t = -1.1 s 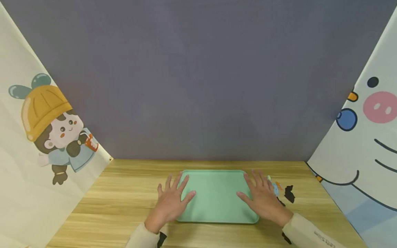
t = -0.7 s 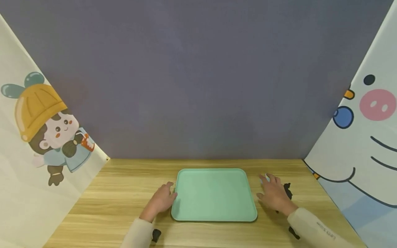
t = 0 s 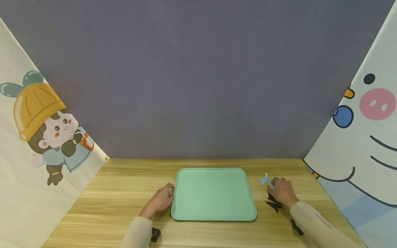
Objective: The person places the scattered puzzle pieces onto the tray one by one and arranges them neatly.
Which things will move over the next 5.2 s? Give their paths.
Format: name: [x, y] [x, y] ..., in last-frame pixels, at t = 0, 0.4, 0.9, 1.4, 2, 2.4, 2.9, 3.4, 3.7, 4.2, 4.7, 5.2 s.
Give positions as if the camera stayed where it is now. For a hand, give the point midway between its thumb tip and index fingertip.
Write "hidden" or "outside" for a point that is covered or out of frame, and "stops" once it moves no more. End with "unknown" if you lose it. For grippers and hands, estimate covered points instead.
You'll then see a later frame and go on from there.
small light blue puzzle piece: [272, 187] [272, 186] [272, 187] [270, 186] [249, 179] [233, 178] [218, 180] [203, 182] [197, 184] stops
right hand: [274, 189] [274, 188] [275, 190] [272, 190] [249, 182] [234, 182] [219, 184] [205, 186] [198, 186] [194, 186] [200, 183] [219, 179]

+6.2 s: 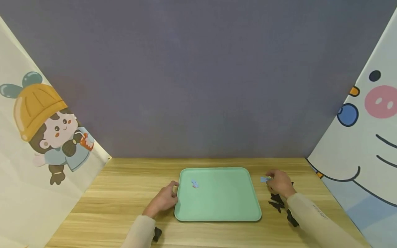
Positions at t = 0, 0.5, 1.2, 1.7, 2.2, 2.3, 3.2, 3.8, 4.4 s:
red and green puzzle piece: [273, 186] [273, 186] [270, 182] [249, 179] [228, 179] [225, 179] [207, 182] stops
right hand: [270, 180] [275, 188] [273, 185] [249, 181] [228, 183] [226, 183] [209, 186] [218, 181] [243, 174]

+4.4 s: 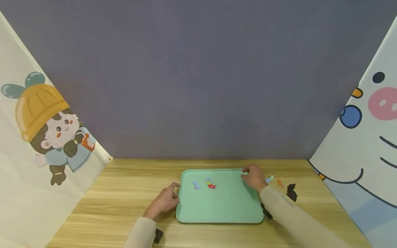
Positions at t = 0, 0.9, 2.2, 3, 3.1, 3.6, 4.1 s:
small orange puzzle piece: [280, 183] [280, 180] [269, 177] [225, 179] [224, 180] stops
right hand: [245, 175] [284, 183] [270, 180] [228, 183] [226, 183] [223, 185] [241, 178]

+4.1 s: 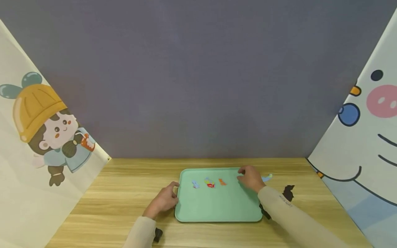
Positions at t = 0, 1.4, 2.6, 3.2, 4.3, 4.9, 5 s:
blue puzzle piece with pale tip: [267, 178] [265, 174] [236, 178] [234, 181] [237, 183] stops
right hand: [240, 177] [269, 178] [239, 182] [237, 185] [273, 191] [281, 201] [281, 200]

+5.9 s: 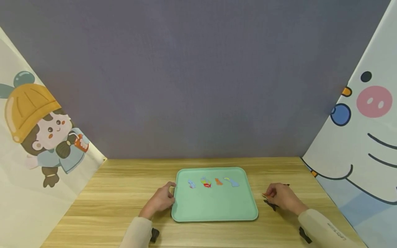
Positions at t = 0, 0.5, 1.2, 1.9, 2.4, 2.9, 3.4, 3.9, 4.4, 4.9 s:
larger orange puzzle piece with black back: [266, 196] [245, 188] [201, 200] [197, 202] stops
triangular blue puzzle piece with black back: [270, 205] [270, 205] [270, 205] [270, 205] [269, 203] [268, 202] [269, 202] [269, 204] [270, 204] [263, 197]
right hand: [270, 199] [247, 193] [203, 205] [201, 204] [235, 194] [270, 203] [272, 205] [274, 208] [274, 209] [268, 202]

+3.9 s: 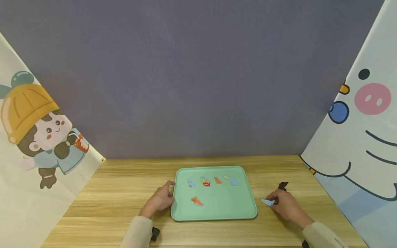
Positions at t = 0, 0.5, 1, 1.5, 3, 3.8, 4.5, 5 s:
triangular blue puzzle piece with black back: [268, 203] [269, 203] [262, 196] [230, 197] [209, 199] stops
narrow blue puzzle piece with black back: [276, 200] [276, 200] [276, 200] [276, 200] hidden [280, 207] [276, 205] [274, 209]
right hand: [273, 206] [274, 208] [267, 201] [234, 203] [248, 192] [277, 209] [283, 211] [281, 215]

